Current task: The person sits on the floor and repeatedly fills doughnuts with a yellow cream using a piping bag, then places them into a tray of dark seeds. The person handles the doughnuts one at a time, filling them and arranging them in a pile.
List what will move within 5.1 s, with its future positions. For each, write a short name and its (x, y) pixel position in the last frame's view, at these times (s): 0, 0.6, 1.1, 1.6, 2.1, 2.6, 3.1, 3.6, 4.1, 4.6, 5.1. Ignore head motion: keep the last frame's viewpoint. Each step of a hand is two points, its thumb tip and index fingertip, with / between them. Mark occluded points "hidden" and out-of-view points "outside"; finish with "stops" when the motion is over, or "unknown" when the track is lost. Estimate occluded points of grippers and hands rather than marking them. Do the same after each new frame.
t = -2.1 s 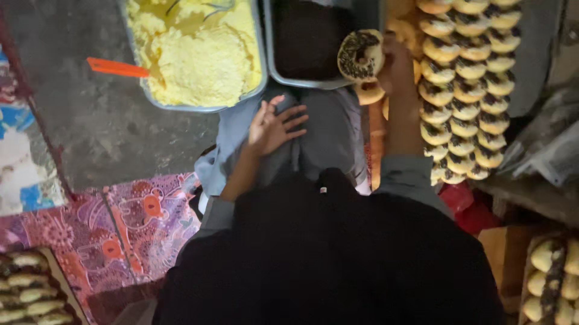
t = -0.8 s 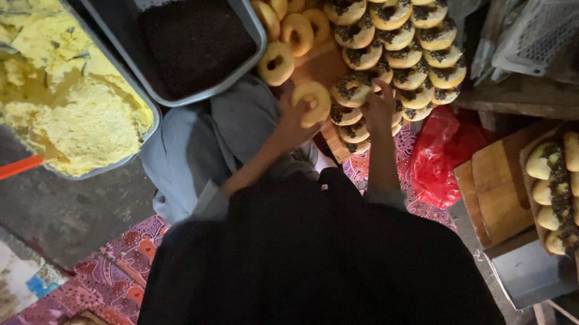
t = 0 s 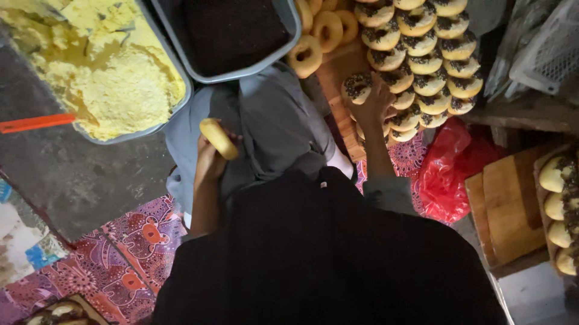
doughnut with chocolate sprinkles: (358, 88) (340, 85) stops
pale golden ring doughnut: (218, 138) (217, 135) (224, 134) (225, 131) (226, 135) (227, 137) (228, 136) (229, 133) (238, 122) (196, 120) (183, 126)
pale golden ring doughnut: (305, 56) (303, 50) (303, 56) (352, 39) (332, 32) (353, 11) outside (345, 10) (348, 17) (195, 123) (149, 73)
left hand: (219, 135)/(218, 121) (211, 137)/(211, 124) (217, 135)/(217, 125) (217, 136)/(218, 126) (217, 136)/(215, 126) (217, 135)/(217, 124) (220, 135)/(218, 123) (219, 134)/(217, 123) (224, 131)/(218, 115) (146, 152)/(152, 141) (116, 182)/(125, 156)
right hand: (346, 101)/(376, 71) (291, 62)/(310, 42) (292, 64)/(298, 58) (342, 46)/(349, 34) (327, 34)/(337, 29) (349, 12)/(352, 4) outside (336, 7)/(345, 8) (343, 23)/(367, 16) (180, 162)/(172, 142) (119, 121)/(102, 115)

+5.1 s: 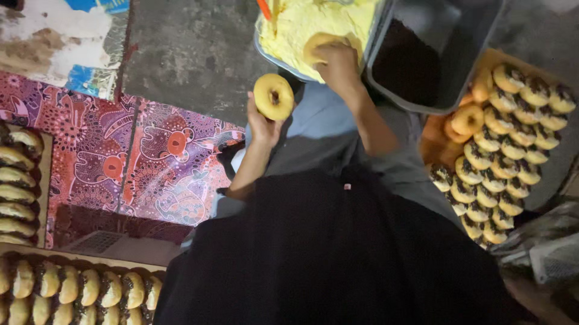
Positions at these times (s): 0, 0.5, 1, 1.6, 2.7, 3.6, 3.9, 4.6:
pale golden ring doughnut: (273, 96) (279, 93) (284, 95) (284, 98) (314, 100) (341, 120) (346, 118) (361, 141)
pale golden ring doughnut: (323, 51) (293, 68) (300, 60) (298, 82) (369, 83) (453, 149) (446, 178) (435, 181)
left hand: (247, 92)/(271, 83) (257, 85)/(279, 76) (259, 87)/(280, 80) (263, 85)/(287, 79) (287, 91)/(311, 88) (318, 106)/(338, 108) (323, 102)/(347, 106) (354, 119)/(359, 125)
right hand: (313, 64)/(312, 51) (293, 88)/(287, 70) (296, 85)/(290, 68) (308, 103)/(303, 84) (372, 93)/(377, 73) (464, 163)/(463, 147) (453, 191)/(462, 186) (422, 153)/(410, 142)

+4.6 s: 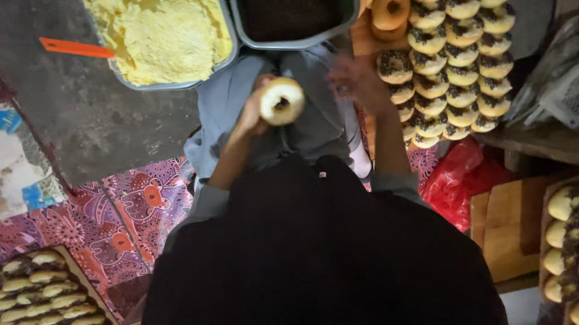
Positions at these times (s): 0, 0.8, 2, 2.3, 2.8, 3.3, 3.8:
pale golden ring doughnut: (281, 101) (302, 5) (461, 118) (459, 95) (404, 55) stops
golden brown ring doughnut: (390, 11) (390, 11) (411, 29) (418, 35) (380, 85) (380, 86) (372, 85)
golden brown ring doughnut: (388, 32) (388, 32) (388, 32) (437, 47) (403, 92) (405, 94) (398, 91)
left hand: (265, 81)/(278, 81) (258, 81)/(273, 76) (399, 35)/(386, 35) (402, 45)/(389, 36) (347, 97)/(356, 89) (348, 99)/(358, 88) (345, 101)/(353, 93)
right hand: (351, 72)/(339, 64) (309, 13)/(304, 6) (471, 133)/(472, 118) (466, 108)/(467, 93) (409, 59)/(414, 52) (386, 37)/(420, 8) (362, 10)/outside

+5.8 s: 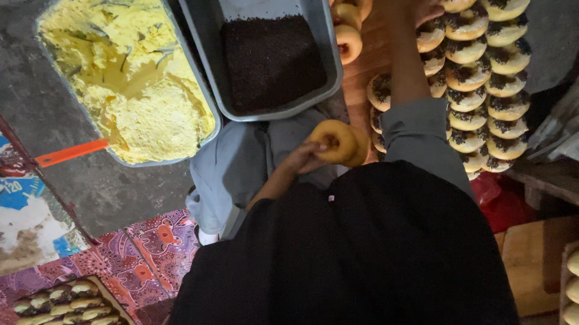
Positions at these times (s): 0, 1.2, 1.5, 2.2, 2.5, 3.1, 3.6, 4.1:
golden brown ring doughnut: (332, 142) (276, 155) (187, 173) (159, 188) (157, 182) (164, 184) (160, 182) (154, 192)
golden brown ring doughnut: (356, 148) (301, 150) (225, 147) (131, 207) (123, 150) (136, 206) (127, 202) (151, 204)
left hand: (324, 146)/(336, 133) (266, 159)/(271, 140) (185, 177)/(179, 169) (137, 195)/(149, 174) (140, 194)/(145, 177) (152, 188)/(157, 172) (137, 193)/(147, 173) (141, 206)/(151, 178)

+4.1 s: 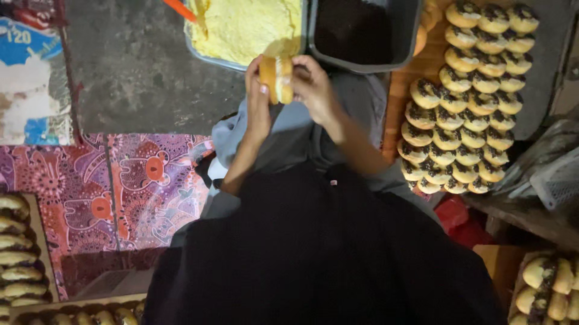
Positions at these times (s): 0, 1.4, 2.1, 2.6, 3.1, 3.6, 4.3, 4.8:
golden brown ring doughnut: (269, 79) (302, 100) (309, 104) (392, 41) (380, 57) (458, 96) (439, 81) (441, 84)
golden brown ring doughnut: (284, 79) (395, 98) (419, 94) (425, 105) stops
left hand: (259, 83)/(266, 69) (280, 92)/(300, 89) (288, 94)/(306, 92) (311, 84)/(324, 86) (305, 82)/(321, 84) (313, 76)/(329, 79) (322, 83)/(337, 83) (321, 82)/(336, 83)
right hand: (286, 81)/(289, 68) (417, 106)/(414, 95) (432, 99)/(431, 96) (387, 49)/(391, 40) (384, 62)/(382, 50) (463, 111)/(469, 102) (433, 83)/(442, 76) (412, 63)/(418, 51)

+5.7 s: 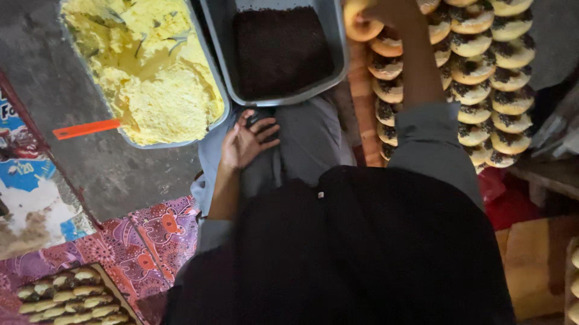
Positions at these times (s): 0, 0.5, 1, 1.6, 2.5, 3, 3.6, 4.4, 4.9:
plain ring doughnut: hidden (272, 93) (255, 108) (157, 155) (85, 196) (89, 184) stops
pair of plain ring doughnuts: (363, 19) (296, 153) (287, 178) (294, 163) outside outside outside (199, 168) (198, 165)
plain ring doughnut: hidden hidden hidden hidden hidden hidden hidden (119, 206) (70, 200)
left hand: (234, 125)/(252, 113) (259, 126)/(276, 104) (247, 154)/(270, 135) (135, 205)/(140, 179) (90, 189)/(85, 195) (145, 182)/(139, 188) (161, 169)/(156, 168) (113, 207)/(109, 216) (66, 204)/(62, 202)
right hand: (325, 37)/(326, 6) (292, 164)/(280, 128) (283, 167)/(290, 134) (305, 155)/(296, 137) outside outside outside (214, 152)/(203, 144) (213, 151)/(204, 140)

